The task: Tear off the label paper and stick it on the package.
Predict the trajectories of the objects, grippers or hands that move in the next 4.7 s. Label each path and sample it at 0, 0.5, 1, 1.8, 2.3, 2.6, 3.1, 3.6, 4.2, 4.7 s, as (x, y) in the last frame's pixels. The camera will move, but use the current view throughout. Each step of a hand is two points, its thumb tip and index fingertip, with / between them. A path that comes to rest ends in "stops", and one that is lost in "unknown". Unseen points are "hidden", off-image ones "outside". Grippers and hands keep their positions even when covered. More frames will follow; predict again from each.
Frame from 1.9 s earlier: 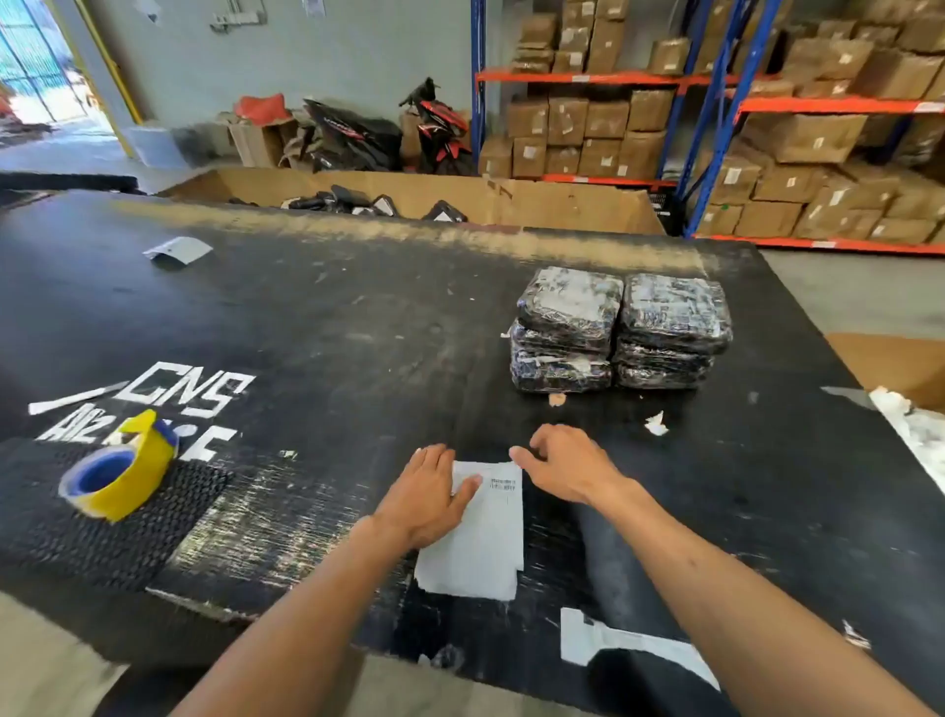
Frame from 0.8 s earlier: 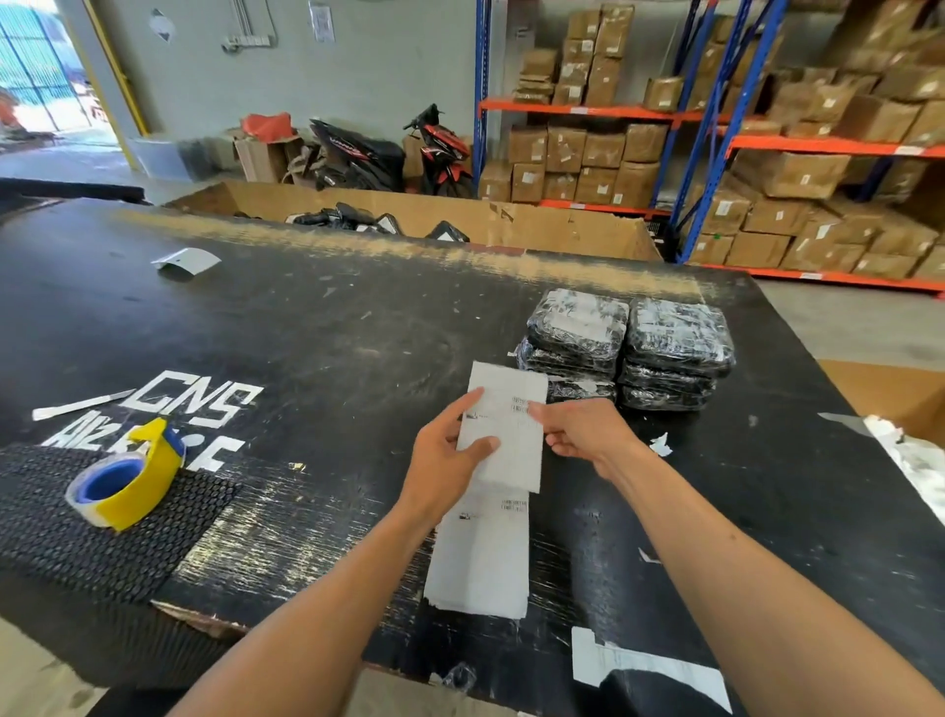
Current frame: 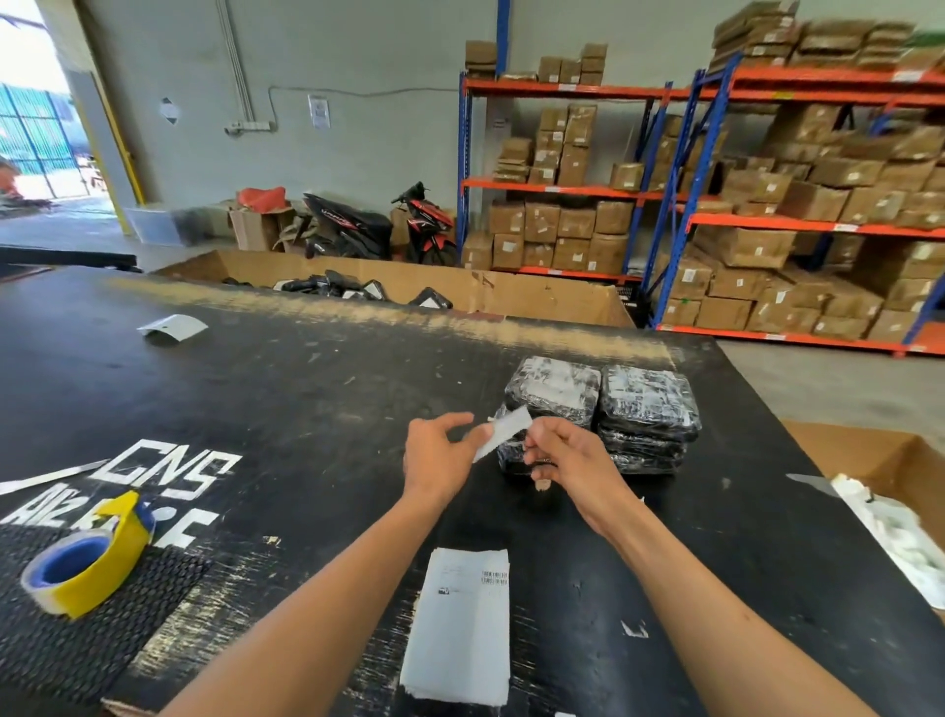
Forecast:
white shipping label: (503, 432) (527, 466) (513, 428) (429, 401) (439, 417) (496, 410) (653, 347) (684, 341) (655, 374) (652, 385)
white label backing paper: hidden hidden (573, 403) (562, 453) (529, 522) (516, 546) stops
left hand: (486, 422)/(475, 414) (516, 417)/(526, 417) (481, 390)/(492, 405) (363, 384)/(377, 395) (401, 384)/(410, 389) (454, 377)/(462, 386) (678, 379)/(666, 372) (650, 361)/(645, 360) (629, 386)/(618, 380) (636, 390)/(622, 376)
right hand: (531, 426)/(523, 442) (528, 415)/(520, 431) (545, 426)/(543, 443) (621, 466)/(634, 484) (561, 489)/(573, 503) (545, 444)/(550, 472) (666, 361)/(658, 364) (701, 375)/(705, 366) (674, 401)/(678, 391) (676, 403)/(677, 377)

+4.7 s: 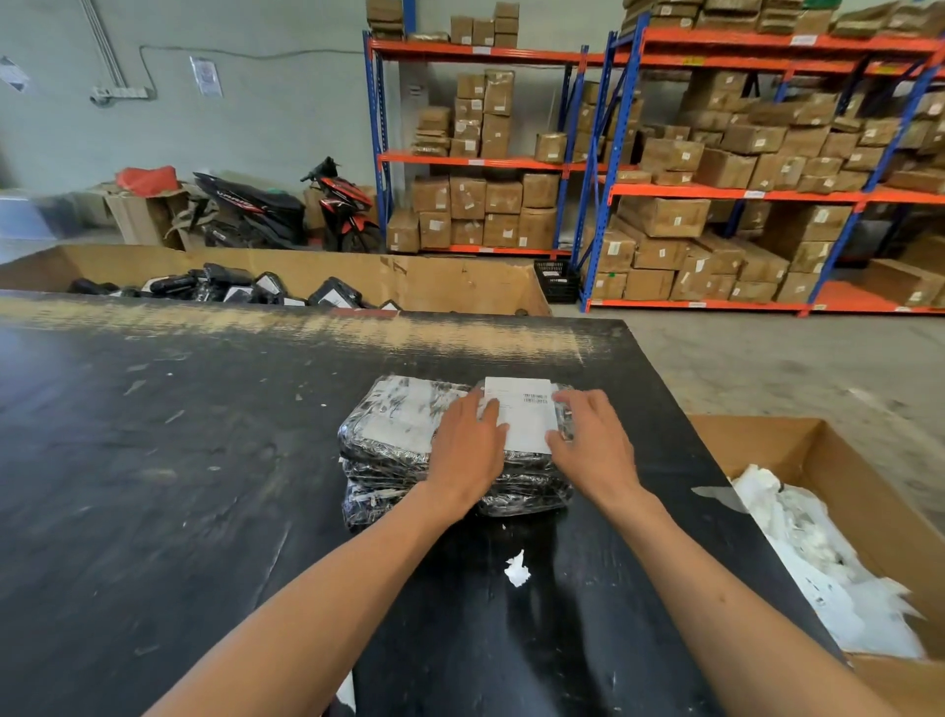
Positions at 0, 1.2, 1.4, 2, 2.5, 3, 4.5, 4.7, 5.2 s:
white shipping label: (520, 414) (523, 422) (522, 421) (521, 421) (526, 406) (637, 399) (693, 479) (679, 478) (683, 507)
black plastic-wrapped package: (520, 429) (520, 429) (520, 429) (520, 431) (524, 417) (637, 409) (697, 489) (696, 500) (682, 516)
left hand: (502, 420)/(490, 399) (502, 389)/(485, 368) (505, 390)/(504, 368) (508, 456)/(504, 376) (501, 451)/(506, 361) (636, 436)/(594, 354) (668, 538)/(646, 487) (599, 555)/(587, 530) outside/(268, 668)
right hand: (553, 432)/(555, 397) (560, 392)/(562, 377) (552, 391)/(563, 373) (528, 421)/(559, 389) (537, 464)/(561, 385) (650, 435)/(673, 380) (716, 497)/(717, 449) (643, 498)/(642, 464) (326, 702)/(345, 662)

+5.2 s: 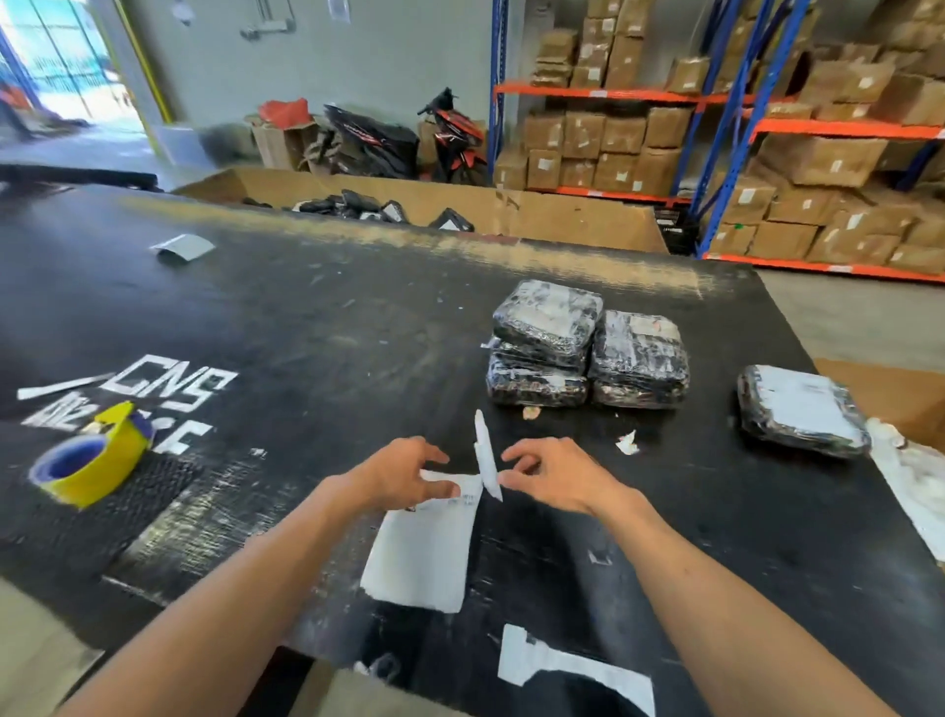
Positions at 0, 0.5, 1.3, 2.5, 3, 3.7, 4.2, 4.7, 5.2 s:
white shipping label: (424, 544) (430, 543) (438, 402) (478, 430) (463, 382) (408, 347) (461, 335) (644, 324) (701, 322)
white label backing paper: hidden hidden hidden (547, 458) (519, 418) (529, 429) (492, 426) stops
left hand: (457, 488)/(445, 463) (442, 518)/(430, 487) (453, 404)/(443, 381) (462, 382)/(471, 394) (402, 347)/(417, 363) (339, 307)/(349, 320) (403, 291)/(414, 299) (680, 357)/(670, 353) (671, 315)/(648, 324)
right hand: (496, 477)/(501, 465) (468, 522)/(473, 511) (484, 430)/(485, 436) (509, 418)/(501, 424) (549, 429)/(544, 441) (539, 426)/(543, 437) (515, 398)/(520, 417) (659, 326)/(655, 331) (716, 330)/(714, 323)

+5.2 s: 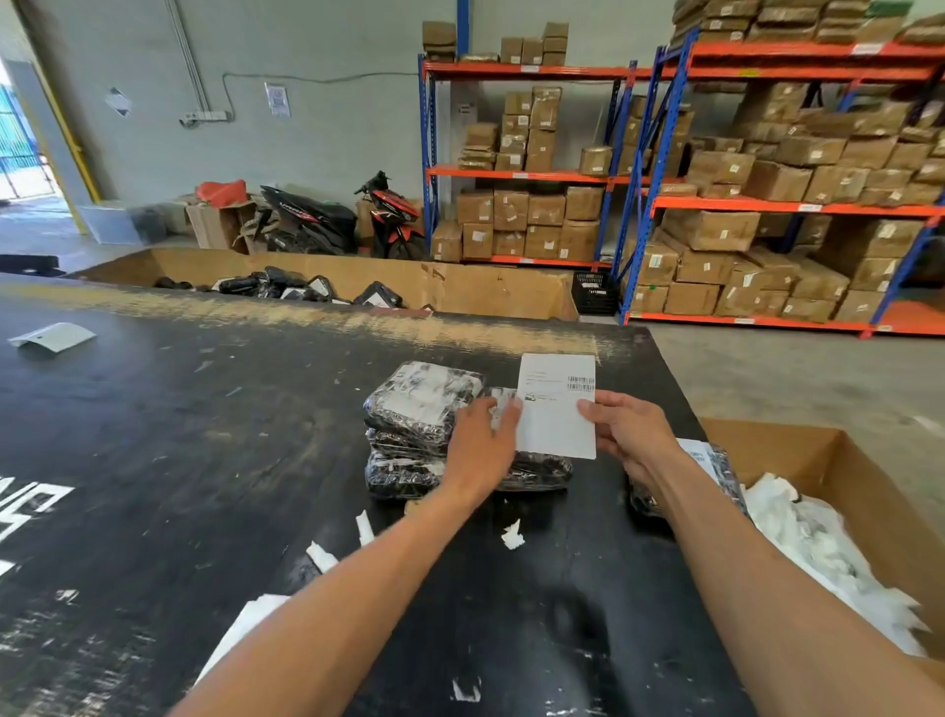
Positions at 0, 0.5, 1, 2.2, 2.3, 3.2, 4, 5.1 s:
white shipping label: (557, 405) (531, 401) (527, 405) (517, 421) (519, 426) (535, 433) (532, 429) (547, 383)
black plastic-wrapped package: (532, 455) (532, 455) (532, 455) (532, 455) (532, 455) (534, 444) (532, 441) (543, 394)
left hand: (523, 401)/(511, 408) (500, 411)/(498, 399) (491, 416)/(492, 406) (512, 434)/(505, 414) (509, 442)/(508, 439) (508, 409)/(506, 394) (516, 426)/(515, 406) (533, 375)/(513, 357)
right hand: (578, 410)/(579, 401) (553, 421)/(558, 403) (552, 418)/(555, 403) (534, 413)/(536, 392) (538, 416)/(540, 395) (564, 412)/(566, 398) (546, 433)/(561, 393) (562, 390)/(577, 370)

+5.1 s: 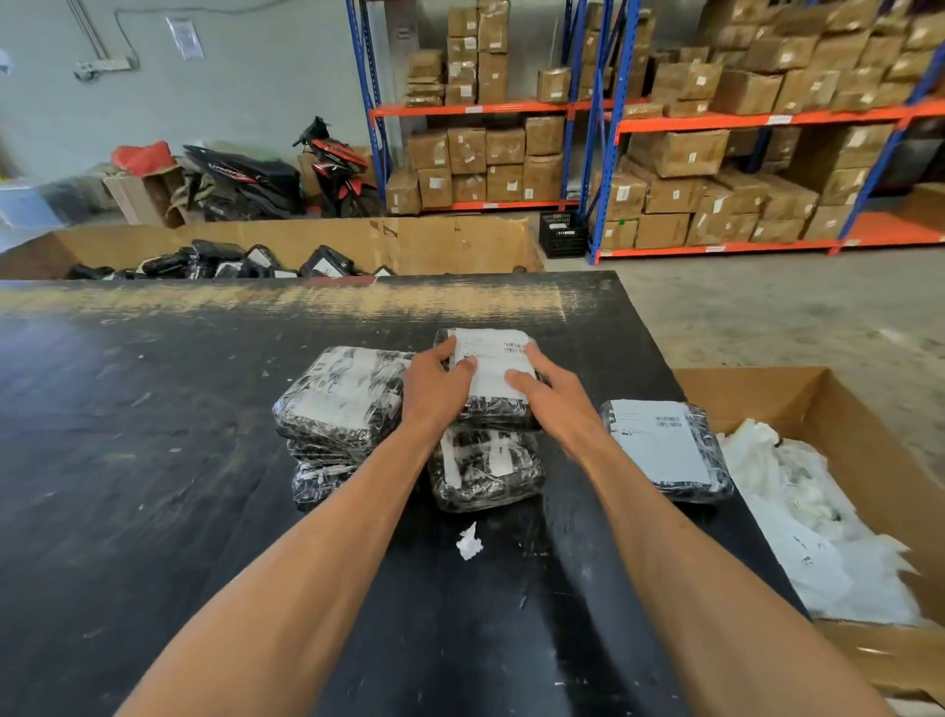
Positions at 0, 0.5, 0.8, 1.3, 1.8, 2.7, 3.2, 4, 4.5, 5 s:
white shipping label: (492, 362) (650, 383) (664, 409) (667, 407) stops
white shipping label: (155, 700) (155, 700) (155, 700) (155, 700) (155, 700) outside (184, 615) (212, 584) (243, 614) (229, 523)
black plastic-wrapped package: (489, 375) (651, 398) (663, 425) stops
left hand: (472, 355)/(450, 334) (631, 378)/(606, 361) (649, 403)/(628, 380) (649, 407)/(612, 382) (399, 494)/(394, 474) outside/(173, 687) (102, 715)/(113, 645) (113, 601)/(141, 569) (141, 576)/(165, 586) (97, 515)/(46, 579)
right hand: (509, 370)/(529, 341) (676, 399)/(681, 367) (693, 425)/(698, 394) (703, 420)/(708, 388) (499, 479)/(512, 445) outside (187, 624)/(219, 629) (188, 586)/(176, 599) (188, 578)/(181, 590) (284, 574)/(281, 589)

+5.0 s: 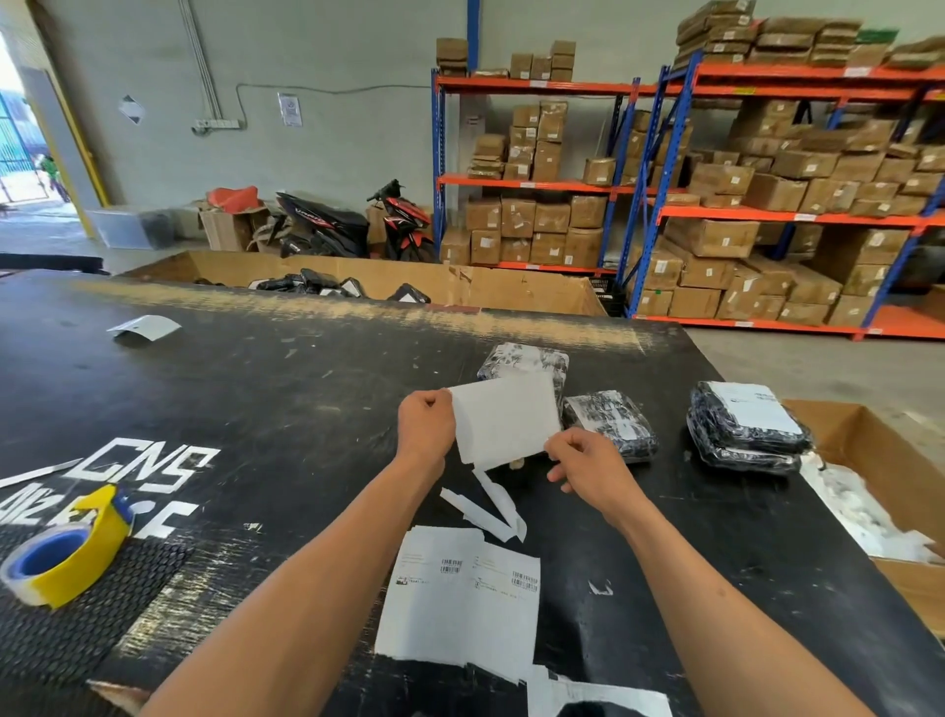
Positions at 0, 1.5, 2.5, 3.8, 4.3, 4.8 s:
white shipping label: (499, 420) (479, 404) (642, 387) (611, 411) (630, 428) (628, 431)
black plastic-wrapped package: (610, 424) (610, 424) (610, 424) (611, 425) (629, 442) (625, 444)
white label backing paper: (532, 439) (474, 528) stops
left hand: (444, 398)/(441, 418) (441, 369)/(449, 379) (619, 401)/(613, 393) (597, 421)/(582, 410) (616, 431)/(598, 418) (613, 433)/(600, 415)
right hand: (551, 443)/(546, 453) (520, 424)/(535, 462) (664, 403)/(659, 400) (636, 421)/(639, 411) (656, 435)/(669, 424) (658, 429)/(659, 429)

